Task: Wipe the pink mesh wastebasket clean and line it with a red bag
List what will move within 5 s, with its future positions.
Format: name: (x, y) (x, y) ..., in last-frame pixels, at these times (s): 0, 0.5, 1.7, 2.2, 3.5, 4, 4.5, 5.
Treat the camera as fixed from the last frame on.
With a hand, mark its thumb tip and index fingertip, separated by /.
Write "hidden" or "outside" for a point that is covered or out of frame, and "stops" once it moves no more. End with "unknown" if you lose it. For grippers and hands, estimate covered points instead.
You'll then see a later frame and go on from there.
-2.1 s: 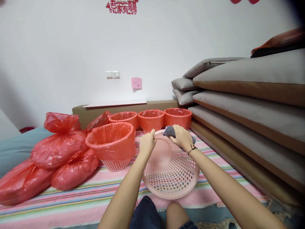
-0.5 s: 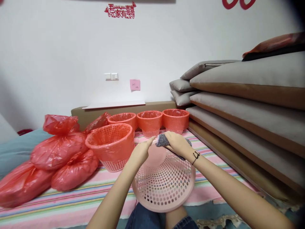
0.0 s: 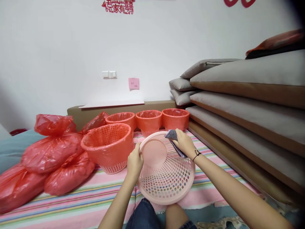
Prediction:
pink mesh wastebasket: (165, 167) (172, 178) (169, 173) (170, 170) (171, 164) (165, 172) (170, 178) (164, 166)
gray cleaning cloth: (174, 139) (179, 143) (173, 137) (168, 134) (173, 132) (189, 162) (164, 145) (190, 163)
left hand: (140, 154)/(142, 143) (153, 147)/(162, 140) (141, 156)/(150, 138) (144, 153)/(144, 139) (146, 170)/(142, 161) (136, 174)/(140, 160) (144, 163)/(148, 147) (143, 176)/(136, 163)
right hand: (171, 138)/(174, 136) (175, 143)/(178, 139) (169, 138)/(174, 135) (165, 136)/(168, 132) (169, 133)/(174, 130) (184, 150)/(188, 147) (161, 148)/(162, 143) (186, 150)/(191, 151)

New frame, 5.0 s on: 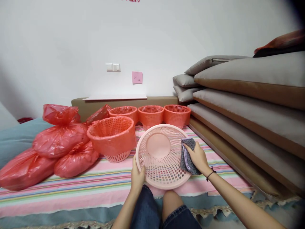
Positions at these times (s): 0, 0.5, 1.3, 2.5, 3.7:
pink mesh wastebasket: (163, 156) (171, 165) (166, 156) (163, 164) (169, 154)
gray cleaning cloth: (188, 155) (169, 136) (189, 148) (188, 159) hidden
left hand: (144, 164)/(138, 153) (145, 157)/(152, 140) (143, 160)/(144, 148) (137, 155)/(141, 149) (148, 157)/(145, 148)
right hand: (185, 143)/(190, 145) (168, 138)/(169, 134) (184, 138)/(189, 137) (185, 148)/(188, 145) unknown

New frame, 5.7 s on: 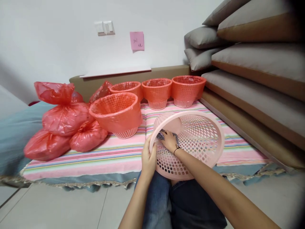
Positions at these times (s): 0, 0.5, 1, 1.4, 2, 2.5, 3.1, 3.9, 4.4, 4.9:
pink mesh wastebasket: (185, 144) (182, 139) (183, 138) (183, 137) (189, 137) (180, 132) (181, 132) (181, 145) (178, 145) (176, 139)
gray cleaning cloth: hidden hidden (169, 159) (176, 172) (175, 164) (193, 161) (188, 169) (174, 124) (176, 138) (178, 156)
left hand: (155, 143)/(155, 135) (153, 138)/(152, 132) (153, 138)/(152, 132) (154, 137)/(153, 129) (160, 135)/(161, 127) (154, 127)/(156, 121) (160, 148)/(151, 137) (152, 153)/(147, 142) (149, 153)/(145, 144) (147, 148)/(142, 139)

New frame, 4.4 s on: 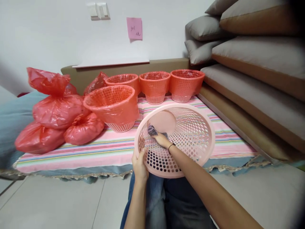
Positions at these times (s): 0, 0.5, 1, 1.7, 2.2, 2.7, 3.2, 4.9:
pink mesh wastebasket: (174, 139) (172, 133) (175, 134) (176, 135) (171, 134) (176, 137) (169, 140) (171, 143)
gray cleaning cloth: (171, 131) (173, 148) (174, 171) (180, 172) (169, 166) (169, 167) (165, 173) (161, 135)
left hand: (145, 146)/(141, 138) (143, 141)/(138, 132) (140, 137)/(139, 130) (144, 139)/(142, 132) (150, 152)/(148, 149) (150, 151)/(151, 149) (143, 150)/(142, 145) (160, 124)/(169, 119)

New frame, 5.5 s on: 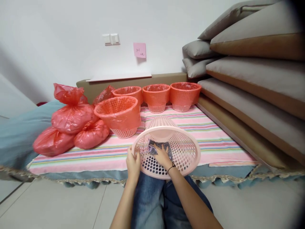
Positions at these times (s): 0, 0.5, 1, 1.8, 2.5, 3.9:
pink mesh wastebasket: (165, 148) (168, 148) (172, 146) (171, 148) (169, 147) (180, 144)
gray cleaning cloth: (160, 150) (159, 167) (173, 173) (166, 137) (156, 145) (182, 172)
left hand: (138, 150)/(136, 146) (140, 152)/(137, 149) (142, 146)/(141, 145) (143, 154)/(141, 151) (142, 155)/(139, 149) (157, 156)/(155, 151)
right hand: (153, 153)/(151, 144) (159, 181)/(147, 163) (176, 189)/(159, 177) (160, 137)/(161, 129) (150, 147)/(150, 142) (186, 190)/(172, 178)

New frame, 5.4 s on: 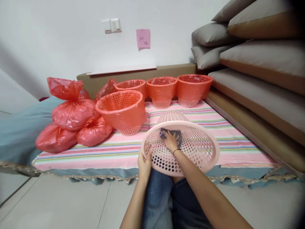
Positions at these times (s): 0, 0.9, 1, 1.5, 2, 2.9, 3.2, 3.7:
gray cleaning cloth: (171, 136) (170, 165) (171, 169) (190, 169) (181, 168) (173, 162) (175, 160) (174, 165)
left hand: (151, 151)/(146, 143) (150, 153)/(145, 147) (150, 153)/(146, 147) (153, 151)/(148, 143) (154, 159)/(145, 147) (163, 159)/(164, 155) (179, 171)/(179, 162) (159, 157)/(159, 155)
right hand: (164, 137)/(163, 131) (169, 179)/(157, 164) (171, 184)/(158, 172) (193, 182)/(178, 175) (188, 157)/(185, 151) (179, 166)/(178, 155) (185, 161)/(180, 158) (186, 163)/(185, 156)

